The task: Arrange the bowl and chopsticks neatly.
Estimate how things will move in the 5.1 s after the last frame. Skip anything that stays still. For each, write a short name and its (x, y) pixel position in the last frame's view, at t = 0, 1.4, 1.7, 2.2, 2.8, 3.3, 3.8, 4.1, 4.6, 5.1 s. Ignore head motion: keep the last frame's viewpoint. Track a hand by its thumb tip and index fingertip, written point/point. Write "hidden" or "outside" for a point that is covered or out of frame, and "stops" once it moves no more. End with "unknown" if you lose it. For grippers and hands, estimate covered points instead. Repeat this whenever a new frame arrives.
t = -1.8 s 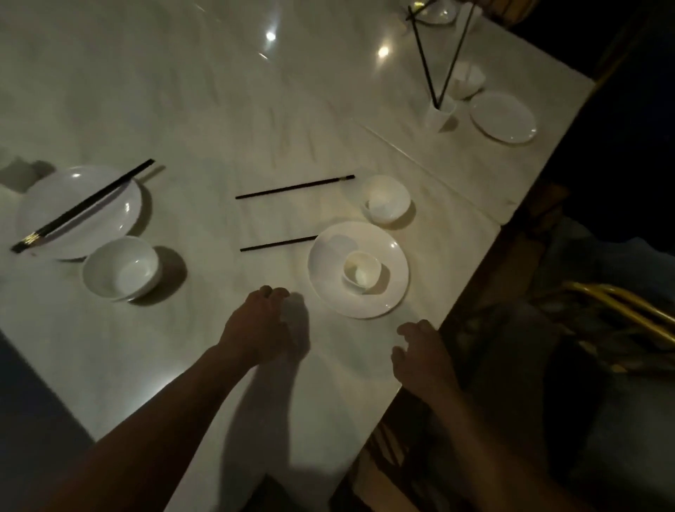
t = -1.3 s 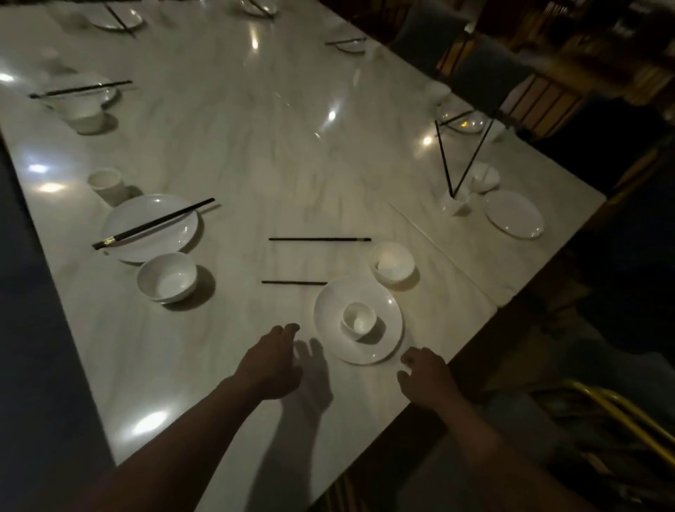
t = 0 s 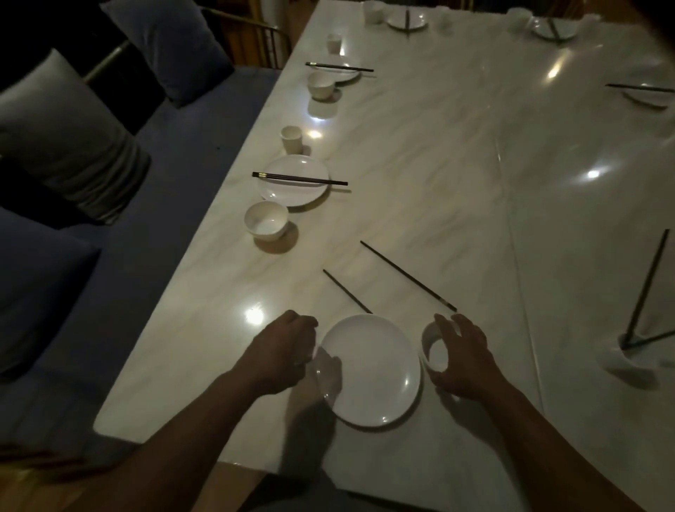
small white cup: (310, 348) (285, 360) stops
white bowl: (443, 348) (462, 390) stops
black chopstick: (407, 276) (407, 276) (407, 276) (405, 274) (421, 274) (446, 284) (393, 342) (378, 363) (380, 365) (371, 362)
black chopstick: (356, 300) (356, 300) (356, 300) (356, 300) (358, 300) (373, 276) (354, 323) (356, 368) (364, 363) (362, 363)
left hand: (307, 364)/(319, 322) (279, 371)/(293, 343) (310, 366)/(302, 326) (310, 312)/(311, 301) (366, 291)/(355, 299) (370, 255)/(363, 262) (366, 291)/(358, 294) (364, 332)/(358, 334) (367, 314)/(355, 326) (318, 301)/(314, 306)
right hand: (426, 373)/(440, 312) (441, 421)/(457, 349) (433, 393)/(453, 344) (421, 287)/(422, 280) (439, 284)/(434, 280) (453, 300)/(453, 294) (390, 347)/(394, 343) (374, 365)/(379, 361) (378, 369)/(380, 364) (369, 367)/(373, 364)

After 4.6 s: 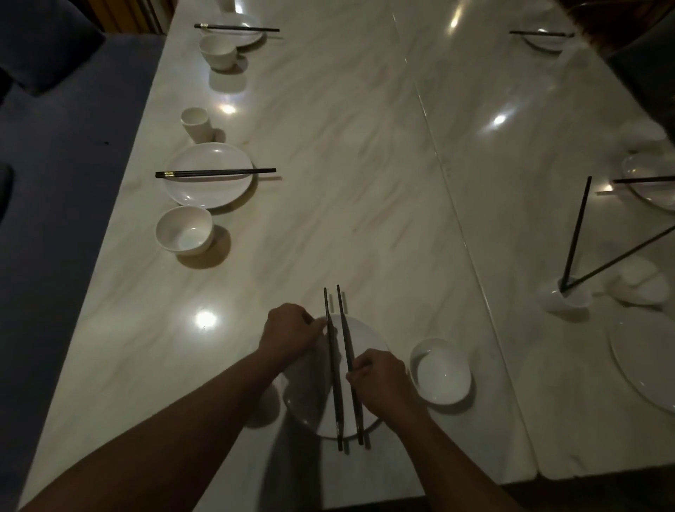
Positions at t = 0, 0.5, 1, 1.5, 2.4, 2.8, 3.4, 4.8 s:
black chopstick: (350, 364) (340, 365) (338, 370) (339, 371) (340, 370) (340, 371) (335, 324) (335, 324)
black chopstick: (333, 368) (332, 369) (332, 369) (334, 370) (335, 370) (335, 370) (334, 343) (334, 343)
black chopstick: (624, 255) (624, 255) (624, 255) (624, 255) (624, 255) (624, 255) (624, 255) outside
left hand: (326, 318)/(316, 332) (269, 317)/(266, 323) (275, 321)/(271, 320) (276, 325)/(271, 320) (273, 337)/(270, 327) (276, 336)/(272, 324) (354, 308)/(351, 300) (587, 246)/(571, 244)
right hand: (349, 372)/(350, 366) (340, 372)/(343, 367) (339, 376)/(344, 371) (329, 387)/(339, 378) (331, 390)/(341, 378) (330, 388)/(341, 375) (456, 350)/(451, 346) (658, 243)/(661, 249)

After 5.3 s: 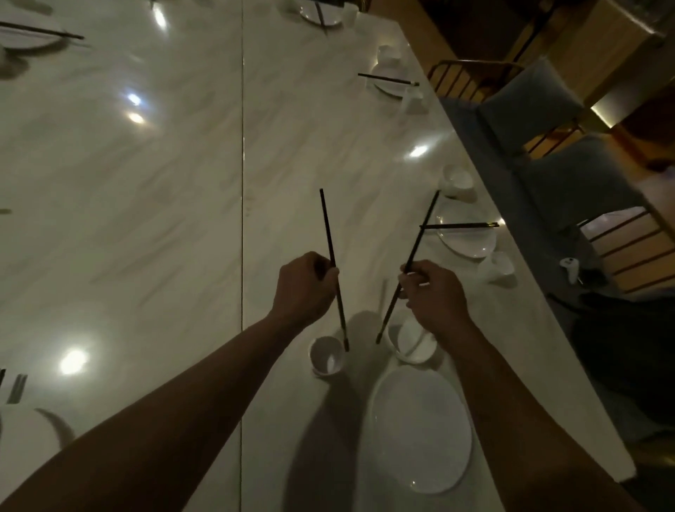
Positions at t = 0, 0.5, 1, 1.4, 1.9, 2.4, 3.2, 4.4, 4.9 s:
black chopstick: (334, 270) (342, 306) (345, 311) stops
black chopstick: (408, 267) (360, 307) stops
small white cup: (327, 357) (327, 357) (327, 357) (327, 357) (331, 389) (344, 449) (349, 455) (356, 458) (356, 458)
white bowl: (412, 339) (412, 339) (412, 339) (412, 339) (444, 342) (501, 400) (505, 418) stops
left hand: (336, 268)/(329, 267) (345, 298)/(336, 299) (343, 298)/(332, 303) (366, 384)/(340, 327) (351, 409)/(341, 365) (369, 482)/(349, 420) (372, 481)/(343, 423) (391, 448)/(349, 409) (355, 351)/(335, 345)
right hand: (402, 276)/(401, 272) (354, 306)/(363, 302) (352, 306)/(368, 305) (420, 365)/(388, 307) (442, 377)/(430, 313) (492, 439)/(503, 369) (497, 462)/(508, 379) (495, 424)/(497, 380) (416, 335)/(414, 337)

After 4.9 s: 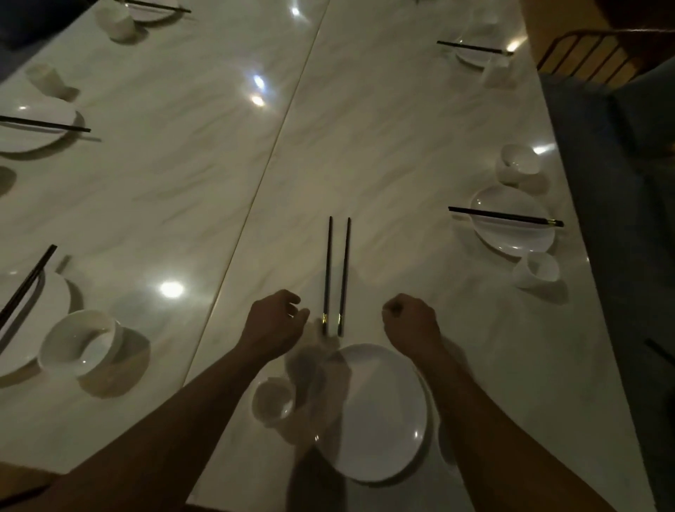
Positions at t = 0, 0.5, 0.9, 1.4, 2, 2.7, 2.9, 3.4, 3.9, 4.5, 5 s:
black chopstick: (328, 276) (328, 275) (332, 275) (356, 349) (365, 402) (364, 399) (365, 399) (366, 401) (366, 403) stops
black chopstick: (345, 277) (345, 274) (407, 260) (439, 310) (411, 389) (378, 400) (374, 400) (370, 401) (370, 404) stops
left hand: (309, 306)/(297, 297) (325, 272)/(310, 269) (334, 274)/(326, 274) (367, 344)/(355, 346) (373, 399)/(364, 401) (365, 391)/(356, 402) (339, 368)/(333, 370) (308, 360)/(304, 348) (301, 378)/(291, 376) stops
right hand: (386, 311)/(384, 314) (343, 278)/(355, 270) (404, 266)/(408, 263) (431, 317)/(440, 312) (401, 395)/(410, 389) (378, 407)/(383, 399) (377, 406)/(379, 399) (356, 410)/(371, 402) (359, 412)/(371, 408) stops

